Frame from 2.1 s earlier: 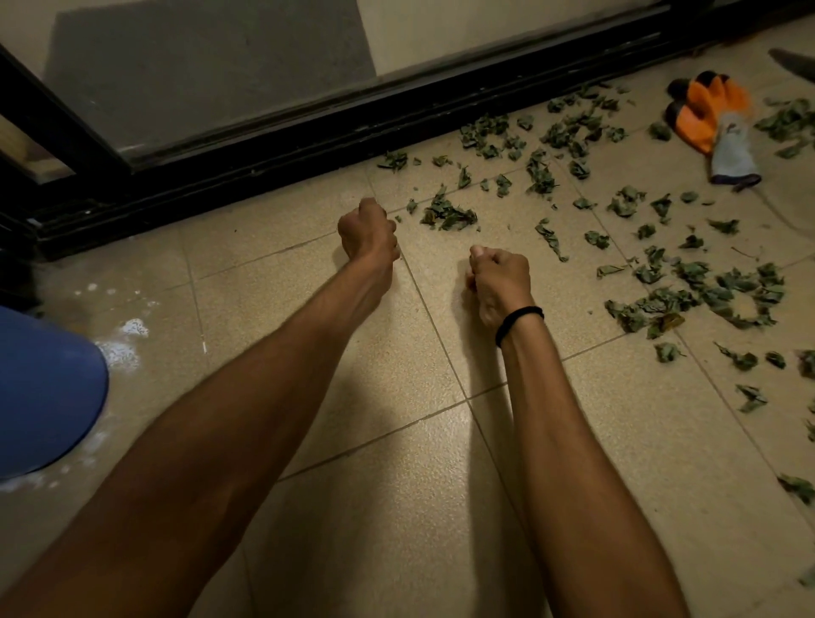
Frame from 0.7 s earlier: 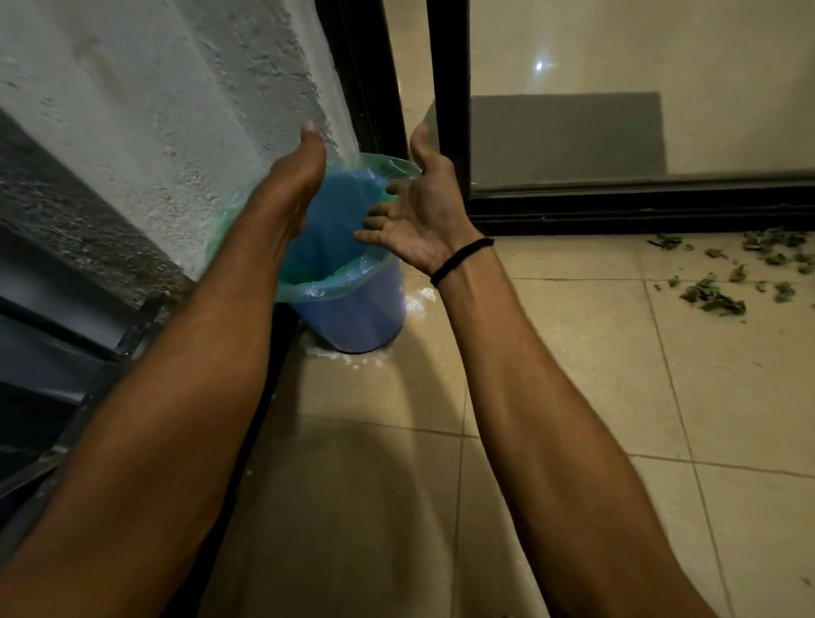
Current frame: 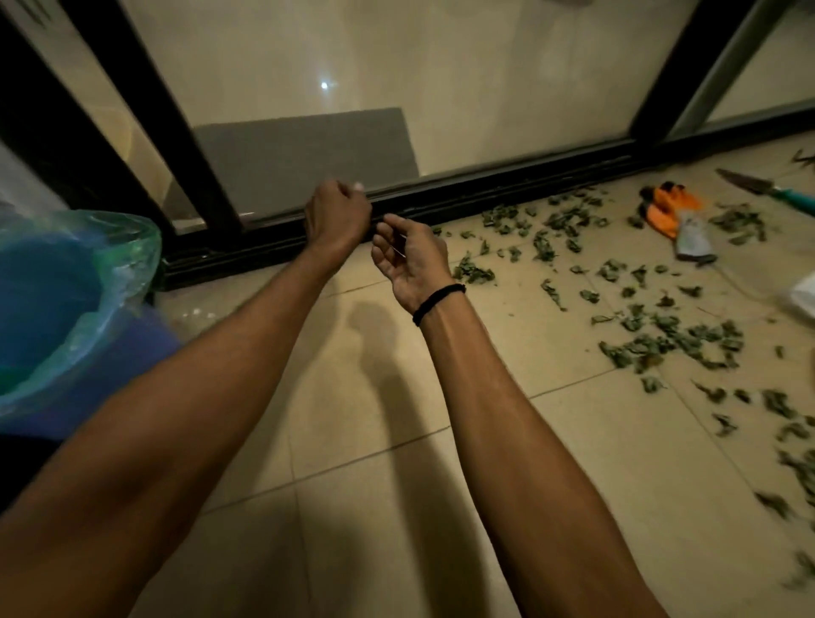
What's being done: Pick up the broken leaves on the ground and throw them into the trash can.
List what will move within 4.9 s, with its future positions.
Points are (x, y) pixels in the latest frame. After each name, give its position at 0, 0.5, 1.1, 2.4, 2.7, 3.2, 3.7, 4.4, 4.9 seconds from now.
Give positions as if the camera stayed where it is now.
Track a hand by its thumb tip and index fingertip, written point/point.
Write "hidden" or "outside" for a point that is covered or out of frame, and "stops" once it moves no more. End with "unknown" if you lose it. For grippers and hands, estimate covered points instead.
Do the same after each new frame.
bunch of broken green leaves: (472, 271) (472, 271) (504, 271) (487, 282) (489, 272) (491, 276) (493, 281) (487, 255) (490, 246)
left hand: (356, 182)/(356, 198) (452, 277)/(441, 249) (464, 265)/(464, 263) (427, 233)/(438, 248) (427, 239)/(427, 256) (453, 269)/(446, 268) (432, 227)/(427, 230) (428, 246)/(427, 256) (427, 253)/(424, 253)
right hand: (387, 226)/(381, 222) (494, 283)/(503, 273) (503, 272)/(504, 270) (490, 277)/(489, 267) (467, 266)/(471, 266) (476, 272)/(473, 278) (494, 263)/(488, 263) (475, 254)/(474, 247) (455, 233)/(462, 225)

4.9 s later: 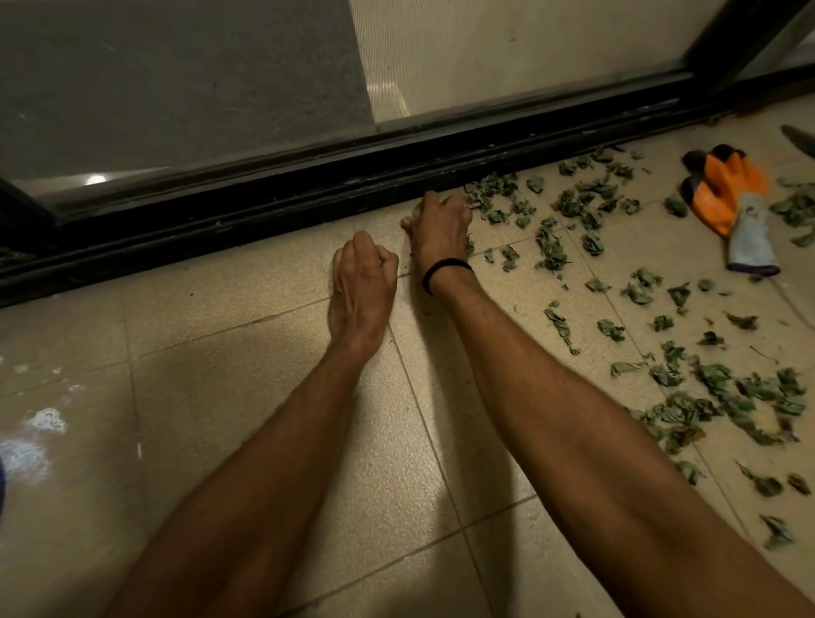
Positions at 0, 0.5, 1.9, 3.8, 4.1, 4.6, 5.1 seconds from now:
bunch of broken green leaves: (473, 255) (480, 241) (498, 287) hidden hidden hidden hidden
handful of crumpled green leaves: (684, 417) (684, 417) (684, 417) (684, 417) (684, 417) (696, 421) (709, 426)
left hand: (377, 258)/(373, 257) (376, 242)/(375, 254) (395, 217)/(405, 239) outside (416, 271)/(390, 291) (598, 381)/(584, 389) (714, 434)/(692, 413)
right hand: (422, 222)/(432, 206) (471, 226)/(473, 210) (495, 270)/(488, 257) outside (453, 346)/(437, 361) (688, 449)/(702, 471) (736, 490)/(737, 471)

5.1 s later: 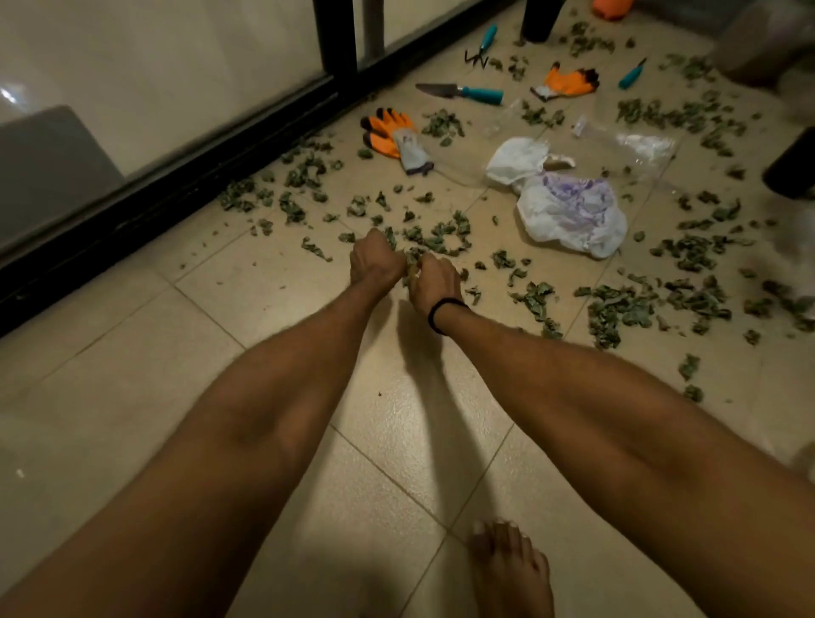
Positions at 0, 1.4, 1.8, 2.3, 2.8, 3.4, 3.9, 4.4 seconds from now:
handful of crumpled green leaves: (415, 261) (403, 277) (411, 281) (403, 283) (413, 291) (413, 277) (413, 267) hidden
handful of dry leaf scraps: hidden (370, 275) (390, 287) (367, 280) hidden hidden hidden hidden
left hand: (395, 258)/(385, 254) (375, 288)/(373, 270) (398, 292)/(388, 287) (356, 276)/(360, 273) (361, 250)/(374, 275) (409, 278)/(395, 277) (341, 253)/(338, 263) (302, 237)/(304, 265)
right hand: (420, 279)/(423, 272) (407, 281)/(410, 274) (428, 273)/(423, 269) (408, 290)/(415, 276) (428, 261)/(418, 273) (429, 255)/(425, 276) (414, 265)/(407, 272) (348, 255)/(366, 250)

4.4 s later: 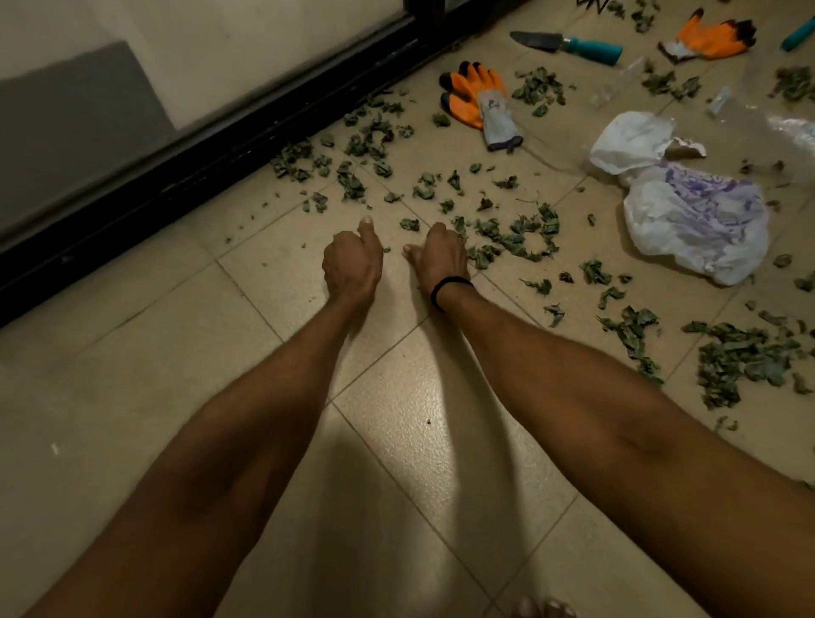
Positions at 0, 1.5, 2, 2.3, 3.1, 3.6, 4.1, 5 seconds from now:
handful of dry leaf scraps: hidden hidden hidden hidden hidden hidden (322, 184) (363, 197)
left hand: (361, 219)/(359, 251) (311, 243)/(317, 266) (326, 269)/(323, 280) (284, 244)/(300, 266) (303, 221)/(305, 242) (374, 182)/(333, 173) (326, 173)/(333, 192) (342, 170)/(349, 185)
right hand: (411, 245)/(432, 239) (406, 228)/(414, 221) (410, 226)/(428, 219) (408, 219)/(412, 229) (398, 216)/(413, 219) (402, 197)/(403, 211) (387, 186)/(393, 191) (418, 197)/(426, 190)

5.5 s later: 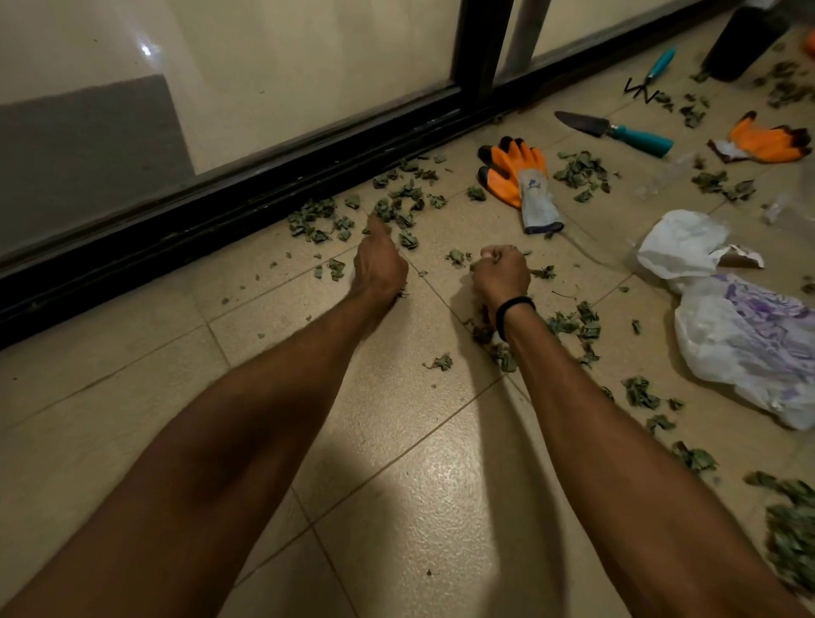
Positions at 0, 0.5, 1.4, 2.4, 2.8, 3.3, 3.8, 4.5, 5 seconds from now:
handful of crumpled green leaves: (494, 256) (498, 257) (505, 260) (438, 277) (434, 288) (419, 291) hidden hidden hidden
handful of dry leaf scraps: hidden hidden hidden (389, 280) (373, 277) (352, 273) (332, 270) (311, 270) (303, 278)
left hand: (389, 250)/(386, 226) (410, 253)/(403, 257) (359, 238)/(362, 274) (397, 279)/(381, 275) (340, 268)/(349, 266) (277, 252)/(302, 278) (331, 267)/(324, 253) (305, 266)/(318, 278) (304, 267)/(317, 290)
right hand: (487, 258)/(477, 257) (455, 267)/(469, 252) (510, 245)/(500, 250) (435, 278)/(426, 290) (435, 291)/(422, 278) (431, 261)/(414, 275) (369, 298)/(383, 292) (437, 272)/(433, 291) (427, 306)/(435, 333)

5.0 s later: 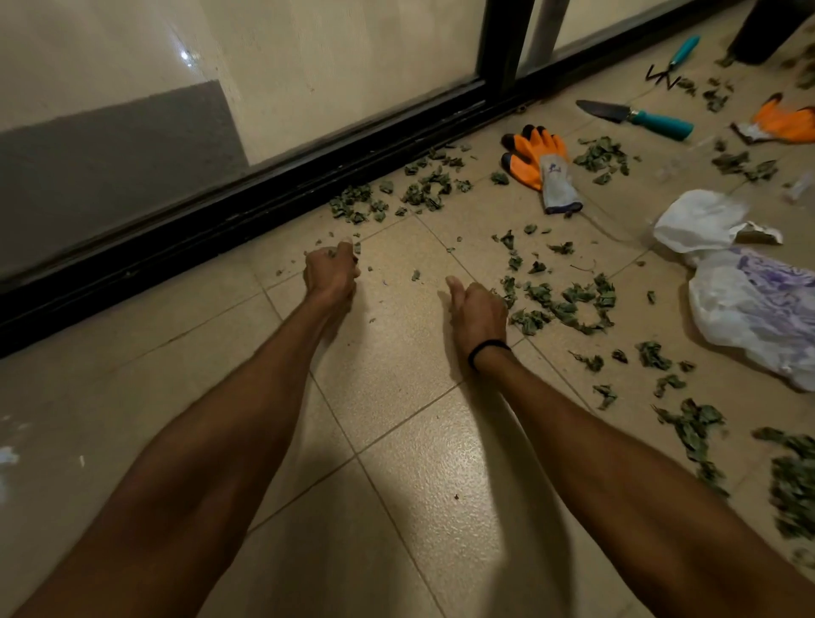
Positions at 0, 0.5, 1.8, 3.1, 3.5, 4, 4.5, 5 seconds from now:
handful of crumpled green leaves: hidden hidden hidden (333, 271) (103, 278) outside hidden hidden
handful of dry leaf scraps: (345, 251) (332, 251) hidden hidden hidden outside hidden hidden
left hand: (346, 241)/(357, 261) (335, 228)/(327, 249) (299, 261)/(302, 253) (249, 240)/(258, 246) outside outside outside (2, 218)/(39, 230)
right hand: (454, 274)/(460, 300) (411, 280)/(415, 282) (380, 259)/(379, 271) (318, 245)/(314, 248) (80, 258)/(64, 253) outside outside (164, 221)/(135, 228)

